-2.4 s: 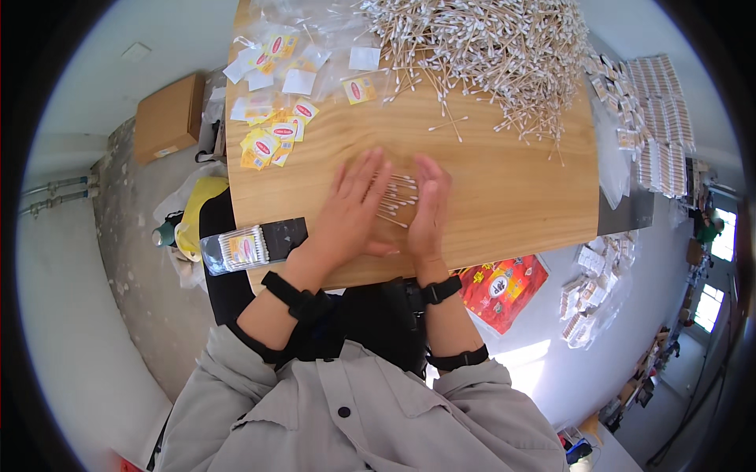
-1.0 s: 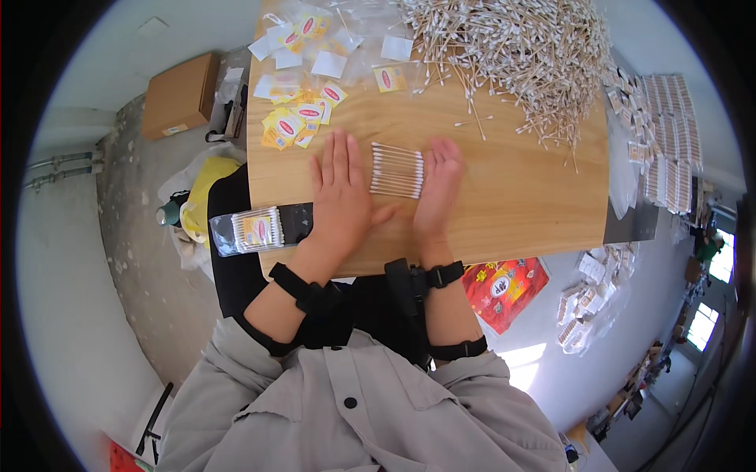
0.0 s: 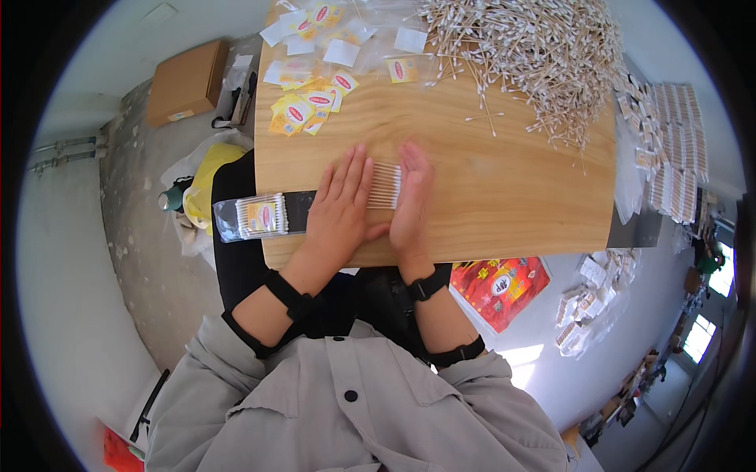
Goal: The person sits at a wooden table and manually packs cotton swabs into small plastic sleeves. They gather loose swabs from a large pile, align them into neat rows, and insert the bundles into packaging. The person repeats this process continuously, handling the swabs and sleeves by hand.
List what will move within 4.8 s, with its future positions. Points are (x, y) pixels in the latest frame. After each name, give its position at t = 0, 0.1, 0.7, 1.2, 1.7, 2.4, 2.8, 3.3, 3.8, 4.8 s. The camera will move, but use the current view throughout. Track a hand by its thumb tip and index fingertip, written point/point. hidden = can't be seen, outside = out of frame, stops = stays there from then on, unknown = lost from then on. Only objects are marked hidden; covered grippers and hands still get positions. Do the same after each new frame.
row of cotton swabs: (379, 186) (373, 194) (373, 200) (361, 200) (341, 205) (329, 206) (329, 204) (325, 204) (318, 205) (305, 209)
clear plastic swab sleeve with yellow label: (253, 216) (253, 216) (253, 216) (253, 216) (253, 216) (253, 216) (253, 216) (253, 216) (268, 208) (265, 213)
left hand: (385, 226)/(367, 157) (378, 231)/(360, 165) (384, 233)/(358, 170) (362, 221)/(348, 174) (356, 234)/(325, 179) (357, 248)/(323, 191) (356, 259)/(323, 195) (351, 256)/(319, 196) (241, 194)/(242, 192) (250, 192)/(262, 202)
right hand: (407, 172)/(402, 149) (398, 177)/(396, 154) (412, 149)/(415, 142) (409, 165)/(390, 145) (367, 178)/(356, 156) (353, 173)/(352, 143) (350, 170)/(349, 142) (349, 170)/(348, 143) (347, 168)/(347, 142) (330, 177)/(327, 149)

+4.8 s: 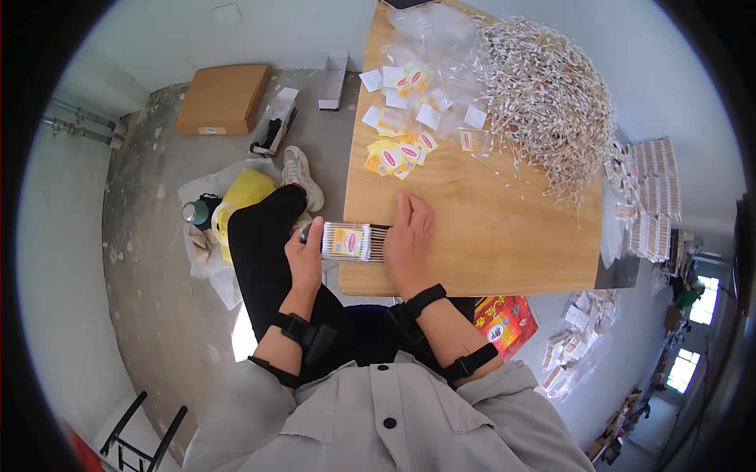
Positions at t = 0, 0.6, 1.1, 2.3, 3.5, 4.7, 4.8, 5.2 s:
left hand: (318, 219)/(325, 232) (318, 216)/(324, 226) (320, 219)/(328, 233) (273, 228)/(258, 204) (452, 195)/(457, 157) (455, 190)/(461, 185) (449, 201)/(457, 194) (465, 249)/(480, 229)
right hand: (399, 218)/(403, 194) (416, 229)/(424, 209) (395, 231)/(404, 212) (484, 170)/(489, 154) (485, 183)/(484, 175) (487, 187)/(493, 179) (486, 188)/(492, 180) (482, 193)/(487, 183)

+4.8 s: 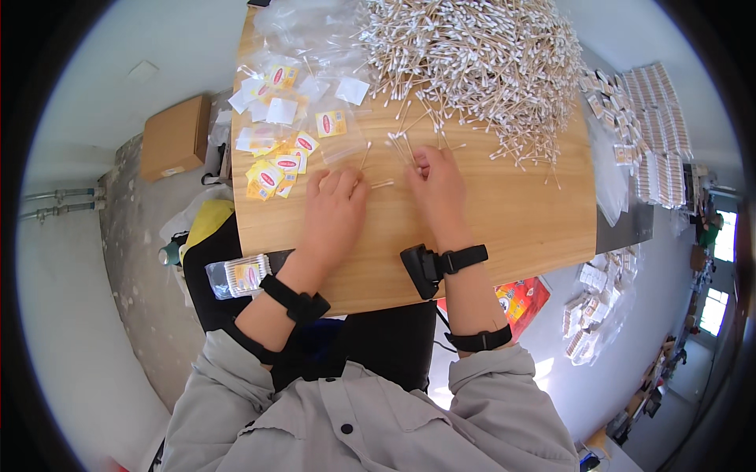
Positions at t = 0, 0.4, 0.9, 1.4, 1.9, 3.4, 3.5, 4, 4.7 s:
small bunch of cotton swabs: (404, 151) (397, 160) (371, 202) (378, 222) (375, 218) (371, 218) (369, 217) (372, 221) (372, 243)
left hand: (360, 199)/(365, 189) (393, 249)/(407, 223) (352, 268)/(358, 241) (385, 264)/(370, 206) (397, 267)/(366, 206) (376, 242)/(348, 199) (366, 235)/(343, 193) (383, 254)/(360, 201) (388, 283)/(363, 225)
right hand: (411, 168)/(417, 157) (406, 176)/(409, 163) (382, 210)/(381, 197) (420, 221)/(423, 212) (384, 200)/(384, 193) (415, 204)/(398, 180) (421, 207)/(405, 180) (406, 198)/(412, 174) (397, 209)/(401, 205)

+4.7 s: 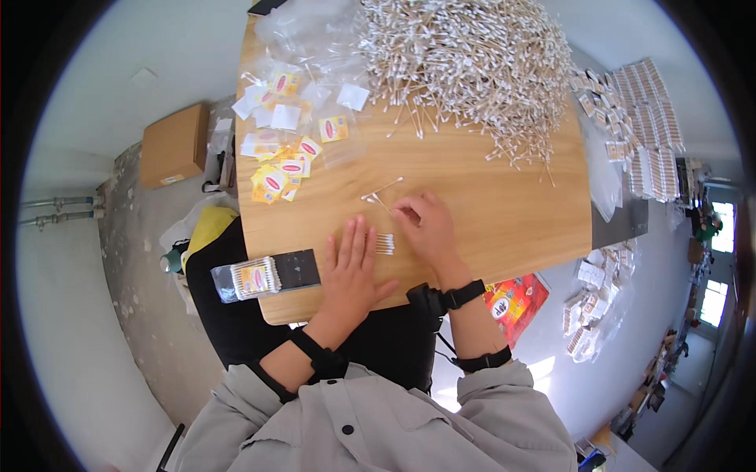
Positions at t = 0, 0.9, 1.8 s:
single cotton swab: (382, 189) (397, 193) (383, 216)
right hand: (404, 211)/(408, 207) (404, 208)/(405, 203) (401, 231)/(403, 226)

